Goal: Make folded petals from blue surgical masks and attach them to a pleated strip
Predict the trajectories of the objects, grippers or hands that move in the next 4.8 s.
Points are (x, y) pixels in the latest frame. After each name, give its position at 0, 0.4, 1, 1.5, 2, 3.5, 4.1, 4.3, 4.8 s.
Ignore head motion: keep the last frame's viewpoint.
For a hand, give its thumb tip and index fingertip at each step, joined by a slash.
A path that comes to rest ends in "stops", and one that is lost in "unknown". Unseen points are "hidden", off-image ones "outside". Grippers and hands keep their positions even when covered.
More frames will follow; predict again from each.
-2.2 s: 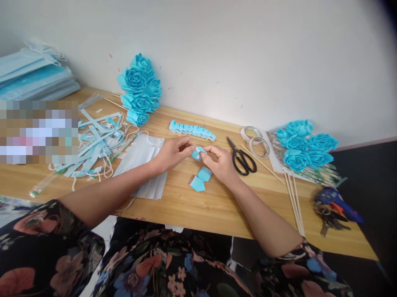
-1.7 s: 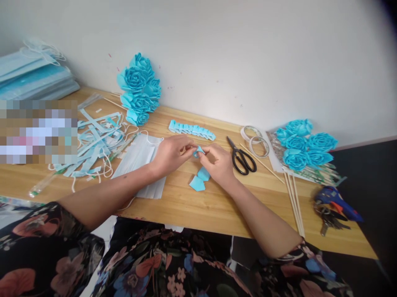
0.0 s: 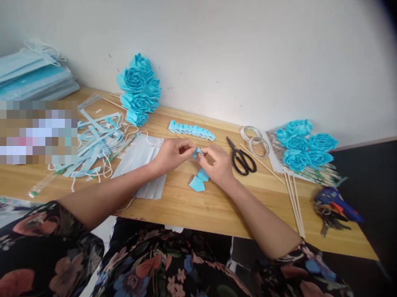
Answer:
left hand: (194, 149)/(192, 155) (196, 147)/(190, 157) (196, 149)/(192, 153) (197, 149)/(192, 155) (196, 151)/(191, 155) (192, 143)/(190, 147) (196, 149)/(199, 151) (195, 149)/(197, 151) (196, 149)/(195, 148)

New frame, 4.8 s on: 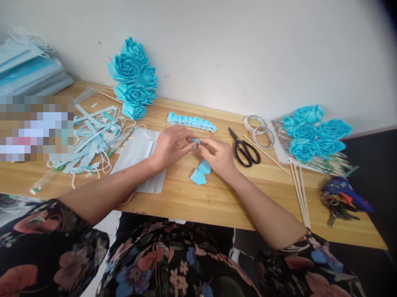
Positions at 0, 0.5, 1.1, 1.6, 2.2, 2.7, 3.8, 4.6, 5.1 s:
folded blue mask petal: (195, 144) (196, 144) (199, 142) (197, 143) (196, 143) (197, 141) (203, 135) (205, 130) (206, 130)
left hand: (196, 141)/(195, 140) (194, 140)/(194, 143) (196, 141)/(195, 143) (196, 142)/(192, 146) (193, 139)/(192, 145) (196, 139)/(193, 136) (142, 118)/(132, 125) (201, 134)/(195, 140) (195, 126)/(193, 126)
right hand: (199, 146)/(194, 143) (199, 146)/(194, 145) (199, 144)/(199, 146) (200, 146)/(197, 147) (200, 146)/(197, 147) (201, 144)/(198, 145) (208, 137)/(205, 138) (211, 134)/(207, 133) (206, 137)/(205, 140)

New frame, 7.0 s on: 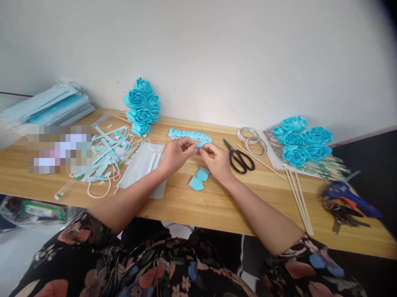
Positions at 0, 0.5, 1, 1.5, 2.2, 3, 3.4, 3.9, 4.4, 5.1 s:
left hand: (195, 146)/(195, 151) (190, 137)/(187, 145) (198, 147)/(193, 150) (196, 144)/(191, 151) (196, 147)/(191, 150) (196, 148)/(194, 152) (196, 149)/(195, 153) (195, 144)/(191, 149) (193, 145)/(189, 150) (195, 150)/(195, 148)
right hand: (201, 150)/(200, 154) (201, 148)/(201, 152) (200, 150)/(200, 153) (201, 149)/(202, 153) (204, 147)/(202, 150) (202, 149)/(197, 150) (201, 149)/(198, 151) (210, 141)/(204, 139) (201, 147)/(202, 154) (202, 148)/(204, 153)

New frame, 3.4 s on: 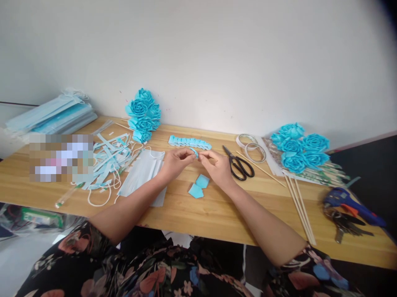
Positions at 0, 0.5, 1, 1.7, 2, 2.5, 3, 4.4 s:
folded blue mask petal: (195, 152) (198, 147) (197, 151) (201, 148) (199, 151) (199, 152) (199, 153) (213, 139)
left hand: (196, 156)/(194, 160) (194, 152)/(191, 157) (193, 153)/(189, 158) (194, 157)/(195, 155) (194, 156)/(194, 153) (192, 157)/(195, 157) (193, 157)/(195, 159) (115, 145)/(113, 150)
right hand: (201, 157)/(198, 158) (209, 148)/(204, 147) (201, 155)/(201, 161) (202, 155)/(203, 161) (201, 157)/(201, 161) (201, 158)/(200, 162) (201, 158)/(201, 162) (214, 144)/(214, 147)

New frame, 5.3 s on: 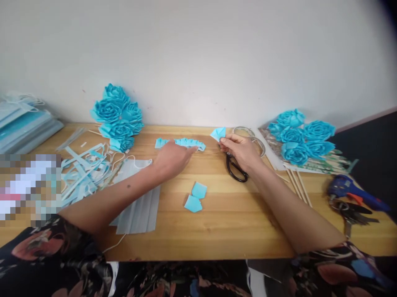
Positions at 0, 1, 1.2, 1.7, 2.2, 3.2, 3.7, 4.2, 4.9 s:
folded blue mask petal: (218, 134) (212, 145) (208, 146) (205, 148) (205, 149) (205, 149) (205, 150) (208, 147) (191, 147)
pleated strip of blue petals: (181, 144) (180, 145) (181, 144) (182, 144) (182, 144) (182, 144) (182, 144) (185, 143) (169, 148)
left hand: (186, 155)/(194, 150) (191, 155)/(190, 159) (190, 155)/(190, 159) (190, 155)/(189, 159) (190, 155)/(194, 153) (191, 155)/(194, 156) (191, 156)/(193, 157) (193, 156)/(200, 151) (159, 185)/(169, 176)
right hand: (220, 140)/(221, 143) (214, 148)/(218, 152) (212, 150)/(214, 153) (211, 152)/(209, 154) (210, 152)/(208, 154) (213, 143)/(203, 145) (216, 140)/(206, 142) (211, 154)/(210, 138) (188, 152)/(182, 137)

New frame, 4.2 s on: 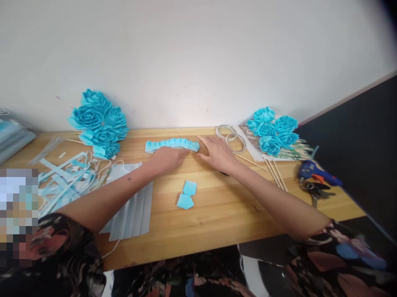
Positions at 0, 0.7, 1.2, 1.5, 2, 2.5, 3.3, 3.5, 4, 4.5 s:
folded blue mask petal: (195, 147) (179, 148) (182, 149) stops
folded blue mask petal: (190, 188) (190, 188) (190, 188) (190, 188) (188, 188) (186, 167) (190, 164) (190, 166) (191, 162) (195, 157)
folded blue mask petal: (185, 201) (185, 201) (185, 201) (185, 201) (185, 201) (179, 178) (184, 174) (184, 175) (183, 169) (172, 174)
white pleated mask layers: (128, 204) (128, 204) (128, 204) (128, 204) (128, 204) (124, 205) (124, 207) (118, 201) (112, 201) (112, 201)
pleated strip of blue petals: (172, 144) (158, 150) stops
left hand: (181, 157)/(188, 151) (150, 188)/(159, 179) unknown
right hand: (199, 153)/(196, 137) (176, 153)/(170, 139) (189, 161)/(184, 160) (190, 176)/(189, 176) (188, 184)/(191, 183) (186, 164)/(190, 164) (190, 163)/(185, 155) (190, 165)/(184, 155) (192, 163)/(187, 152) (196, 159)/(193, 157)

